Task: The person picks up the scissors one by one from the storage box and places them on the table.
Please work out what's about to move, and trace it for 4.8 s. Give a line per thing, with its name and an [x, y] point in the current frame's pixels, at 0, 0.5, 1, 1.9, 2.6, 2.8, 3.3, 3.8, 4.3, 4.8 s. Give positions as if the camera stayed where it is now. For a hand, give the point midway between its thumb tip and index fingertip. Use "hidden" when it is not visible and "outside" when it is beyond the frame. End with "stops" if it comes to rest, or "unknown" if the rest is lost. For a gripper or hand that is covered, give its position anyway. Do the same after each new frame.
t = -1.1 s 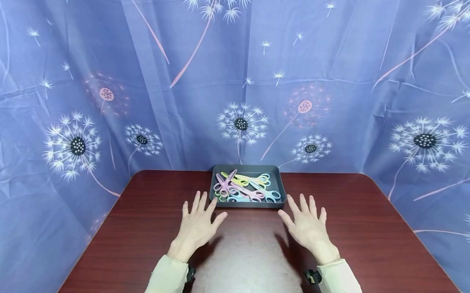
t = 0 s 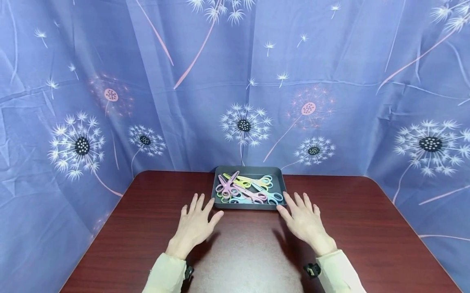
left hand: [220, 206] [220, 203] [222, 200] [226, 193] [226, 191] [226, 192] [225, 193] [229, 190] stops
right hand: [284, 199] [284, 193] [286, 186] [285, 176] [287, 178] stops

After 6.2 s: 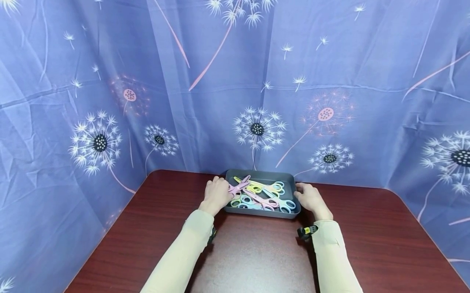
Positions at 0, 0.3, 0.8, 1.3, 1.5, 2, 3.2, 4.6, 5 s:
pink scissors: [236, 189] [236, 189] [237, 186] [231, 188] [226, 193] [202, 206] [161, 229] stops
left hand: [231, 194] [230, 193] [230, 190] [225, 198] [221, 202] [199, 215] [153, 244] stops

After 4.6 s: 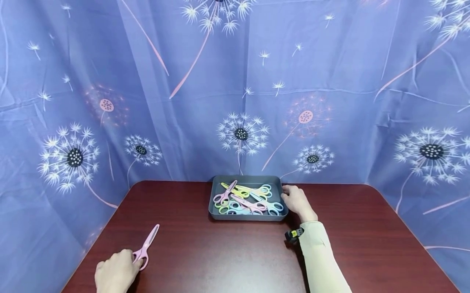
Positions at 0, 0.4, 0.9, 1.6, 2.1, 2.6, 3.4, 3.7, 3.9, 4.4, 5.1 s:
left hand: [140, 264] [139, 262] [143, 257] [170, 233] [184, 226] [195, 220] [207, 213] [210, 210] [212, 208] [220, 203] [223, 202]

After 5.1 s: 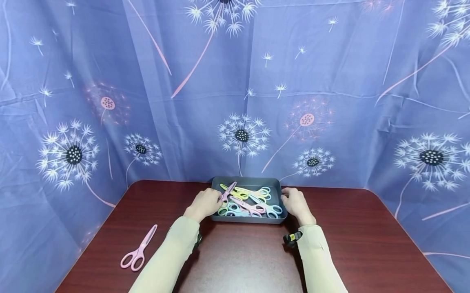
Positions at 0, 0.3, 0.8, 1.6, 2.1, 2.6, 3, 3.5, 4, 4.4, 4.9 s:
lilac scissors: [226, 194] [226, 194] [227, 194] [228, 193] [227, 191] [226, 191] [224, 190] [218, 195] [207, 210] [198, 221] [184, 237]
left hand: [222, 203] [223, 202] [224, 203] [227, 200] [224, 197] [222, 195] [220, 197] [213, 206] [203, 223] [193, 234] [180, 250]

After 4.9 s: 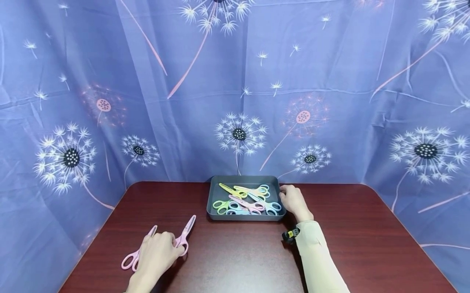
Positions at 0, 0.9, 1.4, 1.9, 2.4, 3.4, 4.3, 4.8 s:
lilac scissors: [184, 236] [175, 245] [174, 246] [173, 248] [176, 241] [176, 241] hidden hidden
left hand: [180, 250] [169, 259] [170, 258] [169, 260] [169, 260] [184, 239] [209, 219] [216, 208]

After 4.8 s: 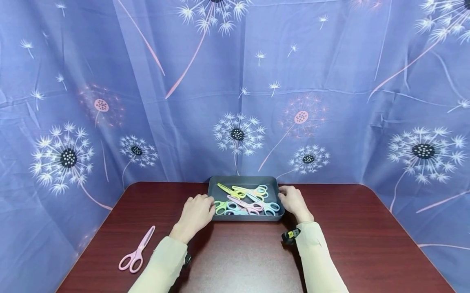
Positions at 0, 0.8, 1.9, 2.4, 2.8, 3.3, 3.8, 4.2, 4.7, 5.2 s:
light green scissors: [224, 205] [224, 205] [226, 205] [226, 199] [224, 199] [219, 201] [217, 201] [210, 205] [199, 215] [201, 232]
left hand: [215, 208] [219, 207] [223, 208] [223, 205] [221, 204] [216, 205] [211, 206] [202, 215] [195, 228] [197, 247]

